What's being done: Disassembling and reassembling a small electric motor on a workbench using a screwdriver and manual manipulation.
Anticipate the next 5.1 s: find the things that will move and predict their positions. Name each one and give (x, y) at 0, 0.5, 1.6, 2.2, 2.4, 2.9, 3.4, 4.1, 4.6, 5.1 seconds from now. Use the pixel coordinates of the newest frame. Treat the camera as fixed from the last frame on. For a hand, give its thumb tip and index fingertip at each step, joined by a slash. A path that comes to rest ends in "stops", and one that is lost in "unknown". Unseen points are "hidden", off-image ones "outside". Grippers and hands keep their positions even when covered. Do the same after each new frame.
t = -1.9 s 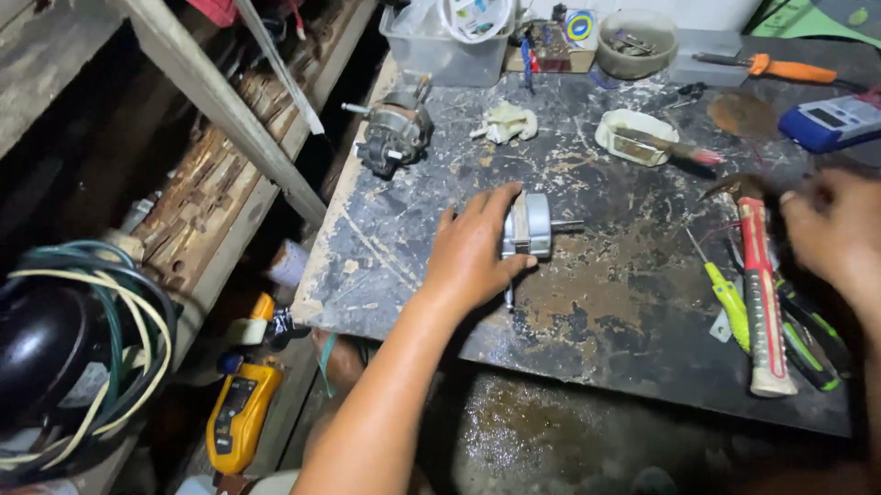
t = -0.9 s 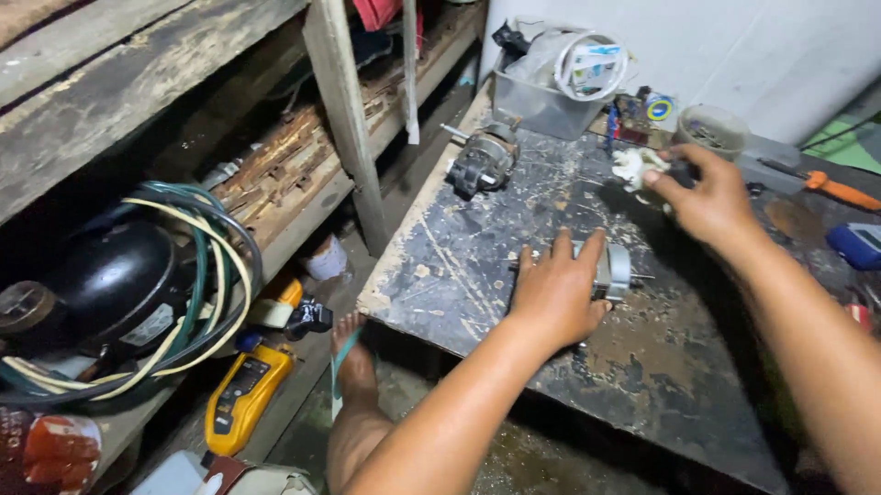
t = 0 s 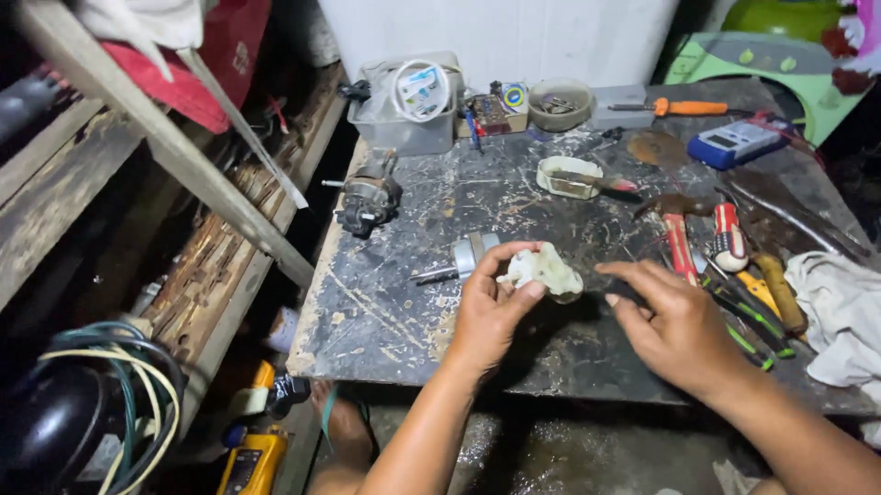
small silver fan motor: (475, 256) (475, 256) (487, 256) (502, 269) (510, 270) (511, 275) (512, 277) (450, 255) (405, 245) (415, 245)
white plastic gearbox: (545, 271) (572, 279) (724, 179) (561, 314) (560, 303) (563, 306) (563, 307) (569, 293) (591, 269) (598, 262)
black-handled screwdriver: (619, 290) (625, 278) hidden (602, 269) (597, 254) (589, 255) (590, 256) (613, 258) (614, 251) (601, 236)
left hand: (544, 285)/(533, 249) (574, 289)/(557, 261) (516, 269)/(473, 229) (524, 301)/(490, 244) (530, 304)/(495, 243) (527, 310)/(494, 245) (525, 314)/(499, 247) (475, 273)/(441, 224) (423, 251)/(389, 217) (429, 261)/(408, 216)
right hand: (613, 299)/(599, 272) (598, 285)/(600, 267) (773, 166)/(776, 168) (569, 285)/(566, 284) (564, 270)/(563, 262) (559, 275)/(560, 270) (561, 273)/(558, 266) (583, 269)/(583, 269) (602, 255)/(609, 242) (595, 243)/(605, 241)

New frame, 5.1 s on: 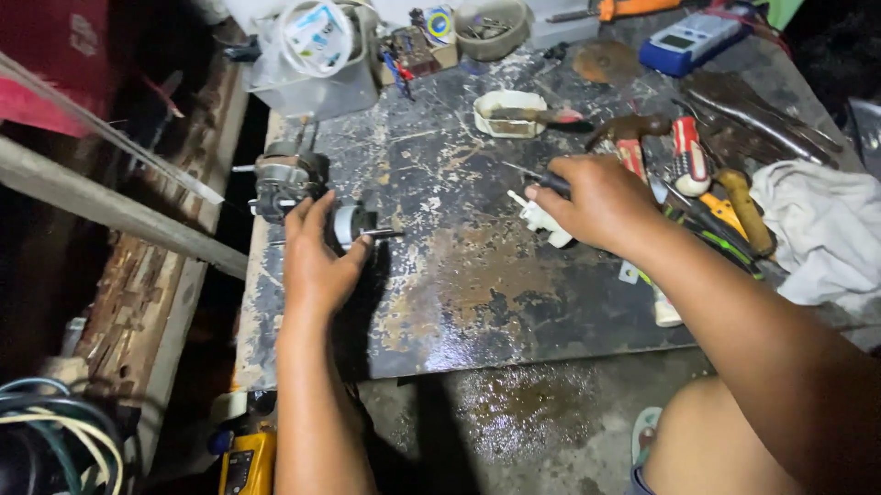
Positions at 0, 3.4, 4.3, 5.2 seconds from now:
small silver fan motor: (348, 226) (295, 253) stops
white plastic gearbox: (541, 219) (564, 204) (544, 196) (531, 207)
black-handled screwdriver: (549, 180) hidden (549, 220) (604, 185)
larger brassy-silver fan motor: hidden outside (410, 231) (447, 233)
left hand: (366, 242)/(332, 195) (535, 264)/(508, 189) (384, 232)/(359, 205) (439, 233)/(407, 203)
right hand: (543, 190)/(555, 184) outside (555, 243)/(541, 195) (564, 221)/(537, 163)

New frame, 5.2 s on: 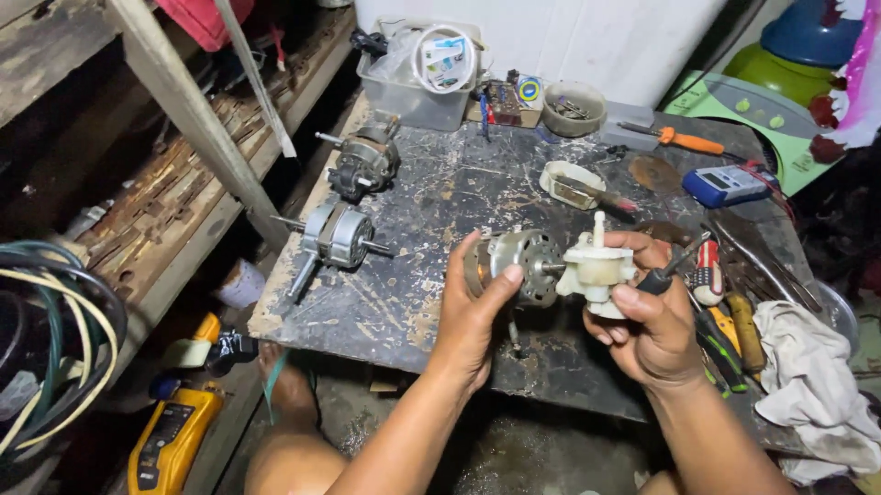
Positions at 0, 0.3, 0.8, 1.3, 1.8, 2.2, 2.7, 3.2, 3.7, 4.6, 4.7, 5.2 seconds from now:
white plastic gearbox: (596, 272) (583, 271) (565, 287) (563, 295) (568, 282) (567, 277) (567, 277) (560, 284) stops
black-handled screwdriver: (662, 276) (648, 276) (637, 297) (632, 344) (631, 317) (626, 312) (623, 309) (651, 287) (651, 283) (643, 283) stops
larger brassy-silver fan motor: (515, 268) (506, 270) (505, 269) (517, 268) (502, 266) (498, 267) (496, 269) stops
left hand: (522, 265)/(478, 230) (513, 267)/(471, 231) (520, 285)/(479, 228) (522, 295)/(491, 230) (529, 288)/(477, 232) (530, 289)/(469, 230) (542, 299)/(458, 226) (536, 299)/(469, 236) (543, 305)/(476, 238) (537, 301)/(471, 237) stops
right hand: (620, 293)/(607, 240) (605, 291)/(588, 241) (588, 313)/(590, 244) (587, 320)/(591, 294) (593, 298)/(596, 267) (590, 293)/(594, 266) (585, 297)/(587, 268) (644, 287)/(646, 271) (636, 276)/(642, 277) (629, 277)/(637, 282) stops

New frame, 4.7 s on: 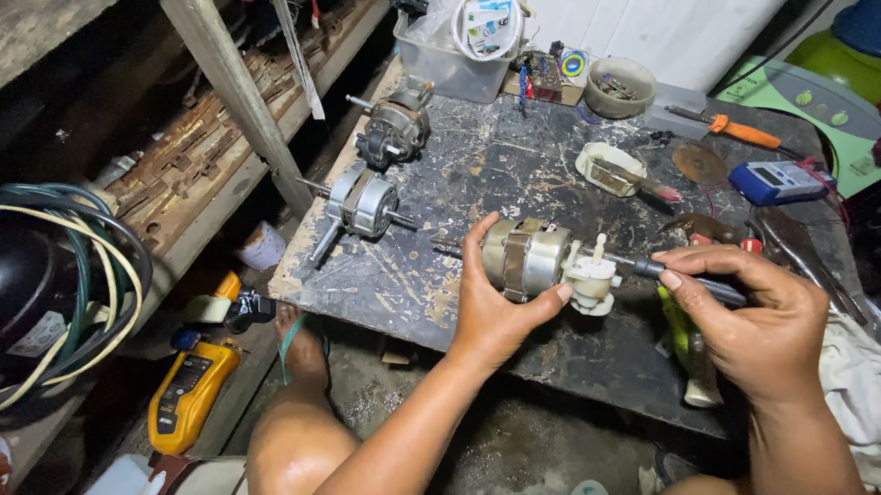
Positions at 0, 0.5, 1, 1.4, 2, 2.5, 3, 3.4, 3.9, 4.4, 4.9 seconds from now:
white plastic gearbox: (589, 276) (591, 276) (593, 277) (591, 276) (588, 287) (587, 284) (579, 281) (574, 276) (571, 265) stops
black-handled screwdriver: (681, 279) (680, 277) (680, 280) (656, 273) (667, 283) (665, 285) (654, 282) (650, 273) (634, 255) stops
larger brassy-silver fan motor: (526, 257) (527, 257) (527, 257) (526, 256) (526, 262) (523, 260) (518, 256) (515, 253) stops
left hand: (564, 289)/(500, 216) (564, 289)/(500, 215) (565, 289)/(500, 216) (561, 289)/(500, 215) (559, 294)/(504, 215) (555, 289)/(503, 215) (550, 286)/(501, 216) (546, 278)/(498, 215) (545, 268)/(497, 213) (541, 256)/(496, 212) (524, 240)/(501, 214)
right hand: (664, 272)/(674, 277) (665, 272)/(674, 274) (667, 275)/(674, 276) (659, 284)/(665, 286) (672, 272)/(675, 272) (679, 275)/(683, 286) (682, 279)/(669, 280) (666, 270)/(655, 265) (656, 241)/(652, 261) (644, 244)/(643, 247) (640, 241)/(639, 250)

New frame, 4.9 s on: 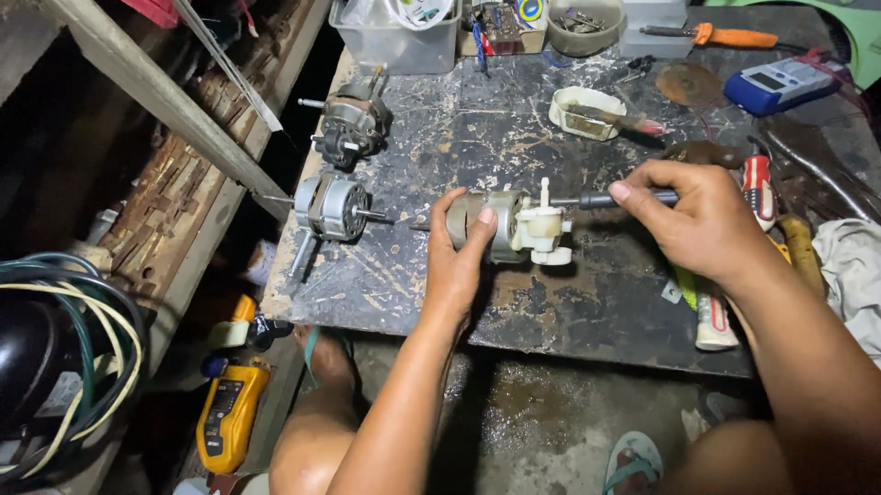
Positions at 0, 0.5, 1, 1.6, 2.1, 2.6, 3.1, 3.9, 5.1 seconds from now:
white plastic gearbox: (542, 228) (541, 229) (546, 228) (543, 228) (545, 226) (543, 225) (545, 220) (558, 217) (515, 97)
black-handled screwdriver: (613, 199) (611, 201) (614, 197) (623, 198) (620, 198) (624, 197) (679, 165) (708, 197) hidden
larger brassy-silver fan motor: (485, 224) (485, 225) (488, 224) (484, 225) (486, 225) (485, 224) (485, 219) (510, 199) (478, 94)
left hand: (490, 214)/(468, 191) (492, 215)/(467, 189) (493, 214)/(470, 189) (491, 217)/(467, 189) (490, 217)/(467, 188) (488, 216)/(468, 188) (492, 213)/(468, 183) (547, 223)/(485, 162) (475, 142)/(455, 61)
right hand: (617, 189)/(620, 198) (619, 191)/(612, 186) (622, 187)/(625, 197) (620, 202)/(620, 194) (616, 201)/(621, 201) (615, 196)/(624, 205) (672, 159)/(689, 164) (692, 189)/(706, 188) unknown

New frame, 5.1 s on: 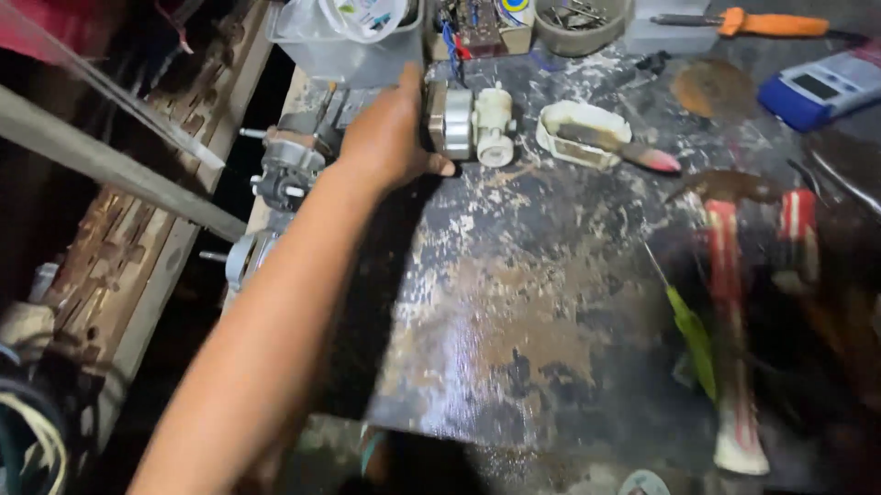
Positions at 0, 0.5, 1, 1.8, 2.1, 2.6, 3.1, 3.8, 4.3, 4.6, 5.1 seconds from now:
black-handled screwdriver: hidden hidden (861, 402) (799, 387) (687, 440) (673, 340) (609, 340) (638, 315) (437, 231) (424, 235) (459, 227)
dark motor with black gearbox: (295, 159) (299, 150) (304, 141) (303, 174) (457, 306) (469, 258) (448, 238) (434, 250) (427, 257) (418, 264) (424, 259)
left hand: (446, 181)/(415, 84) (431, 171)/(411, 78) (347, 157)/(268, 121) (80, 108)/(328, 75) (391, 261)/(449, 236) (401, 235)/(428, 235) (378, 226)/(409, 217) (359, 241)/(382, 227) (363, 255)/(384, 208) (375, 276)/(379, 208) (378, 265)/(384, 202)

